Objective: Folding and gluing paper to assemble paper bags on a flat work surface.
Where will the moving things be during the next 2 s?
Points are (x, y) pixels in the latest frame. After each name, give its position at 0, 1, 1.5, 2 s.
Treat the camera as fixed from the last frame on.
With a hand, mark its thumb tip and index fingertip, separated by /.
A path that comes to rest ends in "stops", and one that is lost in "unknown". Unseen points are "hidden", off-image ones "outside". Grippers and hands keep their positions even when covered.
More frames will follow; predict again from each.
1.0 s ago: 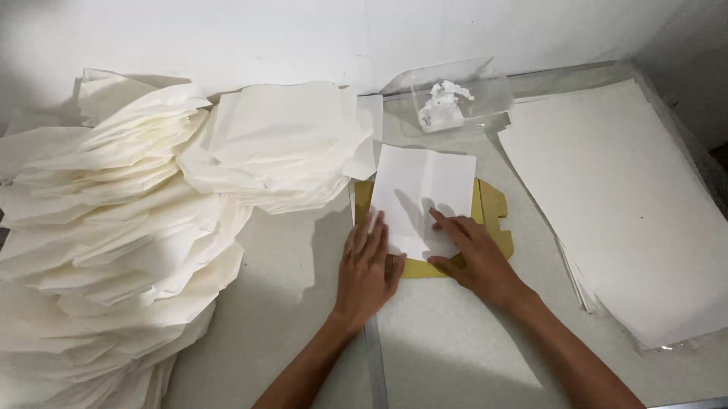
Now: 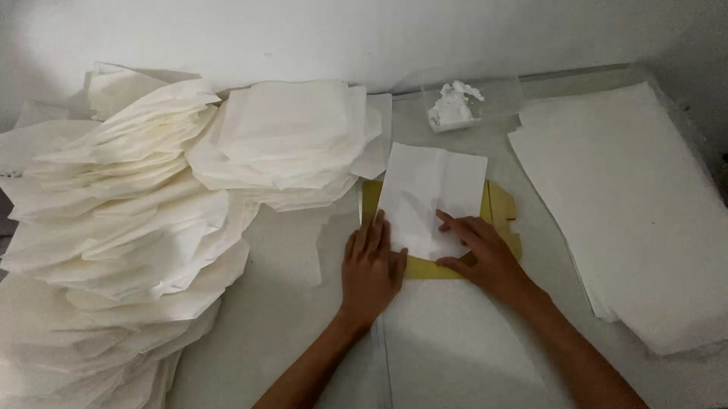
white folded paper bag: (431, 201) (449, 198) (451, 208) (441, 210)
left hand: (405, 249)/(390, 221) (411, 256)/(415, 237) (427, 273)/(425, 256) (424, 275)/(419, 270)
right hand: (441, 260)/(438, 214) (431, 259)/(423, 231) (433, 267)/(423, 238) (427, 276)/(414, 247)

